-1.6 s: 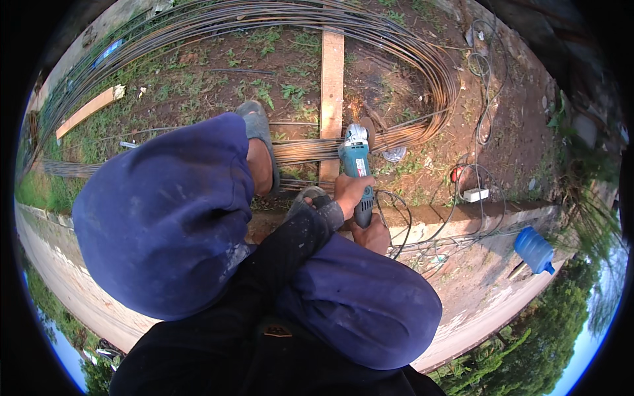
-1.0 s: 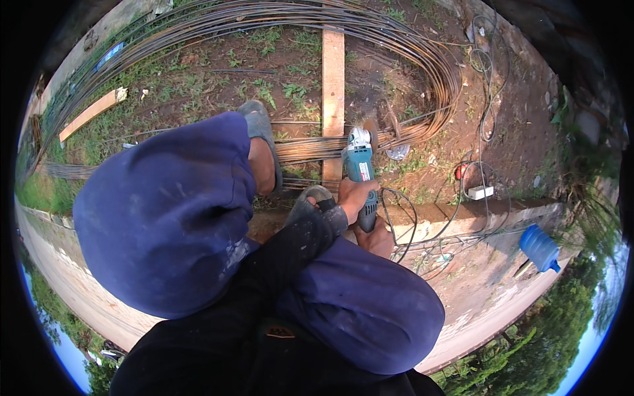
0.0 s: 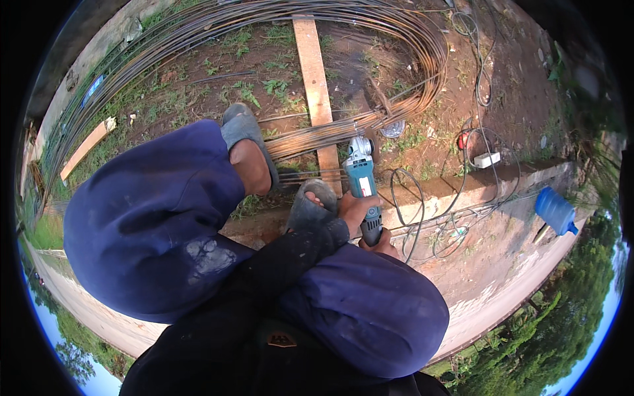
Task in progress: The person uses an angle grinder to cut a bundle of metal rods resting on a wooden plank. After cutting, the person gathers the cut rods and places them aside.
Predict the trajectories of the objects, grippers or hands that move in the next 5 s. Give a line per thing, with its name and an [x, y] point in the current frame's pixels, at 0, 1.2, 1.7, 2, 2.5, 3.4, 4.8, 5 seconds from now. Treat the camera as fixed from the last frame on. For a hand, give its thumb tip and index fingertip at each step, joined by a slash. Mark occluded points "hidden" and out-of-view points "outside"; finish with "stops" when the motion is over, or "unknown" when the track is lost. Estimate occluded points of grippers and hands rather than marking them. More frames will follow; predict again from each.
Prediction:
teal angle grinder: [364, 187] [360, 184] [358, 183] [358, 183] [359, 182] [360, 177] [359, 166] [359, 166]
left hand: [378, 201]/[374, 198] [374, 196]/[372, 198] [375, 195]/[372, 195] [374, 195]/[372, 196] [375, 194]/[372, 195] [374, 187]/[372, 191] [376, 177]/[372, 178] [375, 178]/[372, 179]
right hand: [364, 242]/[382, 234] [362, 238]/[377, 232] [362, 237]/[378, 232] [363, 237]/[377, 231] [363, 236]/[378, 230] [364, 230]/[378, 223] [363, 222]/[377, 213] [363, 221]/[377, 213]

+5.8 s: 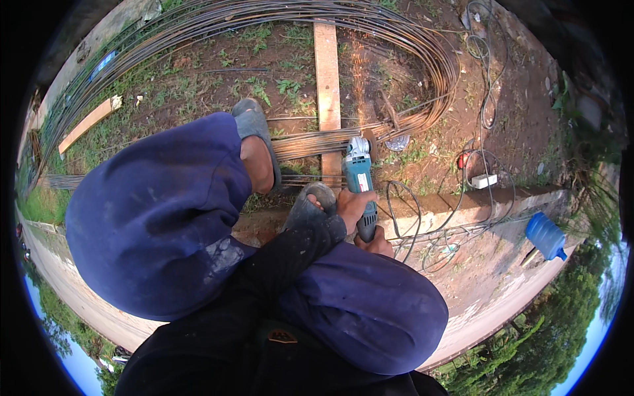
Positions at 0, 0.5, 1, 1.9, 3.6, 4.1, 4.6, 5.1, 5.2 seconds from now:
teal angle grinder: [361, 184] [361, 176] [360, 173] [361, 176] [361, 178] [360, 172] [359, 169] [361, 177] [361, 180]
left hand: [375, 196]/[372, 198] [376, 187]/[372, 190] [375, 186]/[371, 186] [376, 188]/[372, 189] [376, 189]/[371, 191] [376, 184]/[371, 183] [375, 182]/[370, 181] [375, 191]/[371, 190] [376, 192]/[372, 192]
right hand: [359, 237]/[374, 231] [360, 230]/[376, 225] [359, 226]/[374, 224] [358, 230]/[374, 224] [358, 231]/[373, 226] [359, 226]/[374, 221] [358, 223]/[373, 218] [358, 230]/[374, 225] [359, 233]/[374, 227]

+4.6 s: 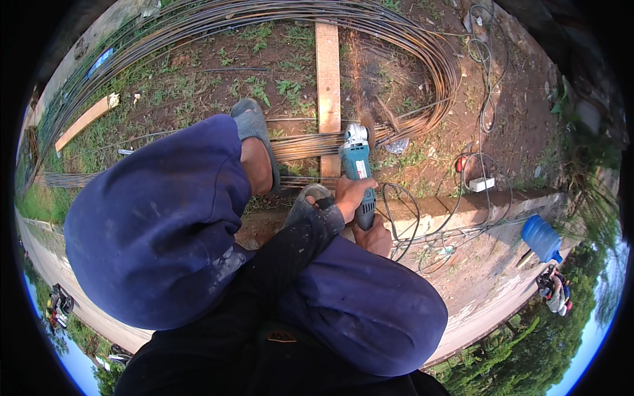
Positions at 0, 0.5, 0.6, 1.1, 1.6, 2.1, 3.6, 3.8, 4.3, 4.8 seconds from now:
teal angle grinder: [359, 171] [360, 179] [360, 182] [360, 185] [361, 184] [361, 181] [360, 186] [360, 188] [362, 186] [361, 182]
left hand: [374, 184]/[369, 183] [374, 193]/[370, 192] [375, 195]/[371, 194] [374, 197]/[371, 201] [375, 196]/[371, 200] [376, 193]/[371, 195] [375, 196]/[372, 200] [374, 199]/[371, 203] [377, 197]/[374, 201] [376, 194]/[372, 197]
right hand: [357, 225]/[371, 220] [357, 232]/[372, 227] [357, 235]/[372, 229] [358, 243]/[373, 233] [359, 237]/[374, 234] [359, 234]/[373, 227] [359, 239]/[373, 232] [361, 241]/[375, 237] [363, 238]/[376, 236] [362, 234]/[376, 231]

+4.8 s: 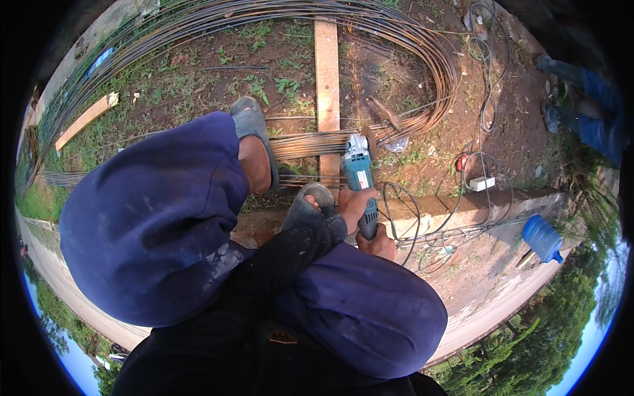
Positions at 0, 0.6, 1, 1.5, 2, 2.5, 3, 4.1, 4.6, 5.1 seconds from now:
teal angle grinder: [361, 181] [362, 173] [360, 167] [358, 160] [357, 159] [357, 156] [357, 158] [358, 167] stops
left hand: [375, 193]/[372, 196] [377, 184]/[373, 185] [375, 177]/[371, 178] [374, 170]/[370, 172] [375, 168]/[370, 170] [373, 167]/[368, 168] [372, 168]/[368, 169] [372, 179]/[367, 180] stops
right hand: [361, 233]/[375, 230] [362, 228]/[377, 225] [360, 221]/[375, 218] [359, 216]/[374, 210] [356, 215]/[373, 208] [356, 213]/[372, 206] [356, 213]/[372, 210] [354, 222]/[371, 219] stops

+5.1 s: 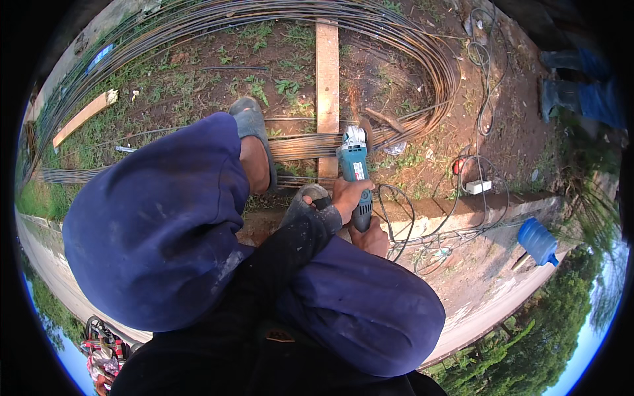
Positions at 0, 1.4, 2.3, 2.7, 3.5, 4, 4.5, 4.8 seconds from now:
teal angle grinder: [357, 173] [357, 182] [358, 186] [358, 187] [363, 196] [353, 195] [354, 191] [353, 189]
left hand: [372, 185]/[367, 184] [371, 195]/[368, 196] [373, 198]/[369, 200] [373, 199]/[370, 201] [377, 208]/[373, 208] [368, 205]/[365, 205] [367, 200]/[365, 200] [366, 198]/[364, 198]
right hand: [352, 225]/[368, 224] [354, 236]/[370, 230] [356, 240]/[370, 235] [357, 242]/[370, 235] [358, 251]/[378, 239] [350, 249]/[366, 245] [351, 244]/[366, 241] [352, 243]/[367, 239]

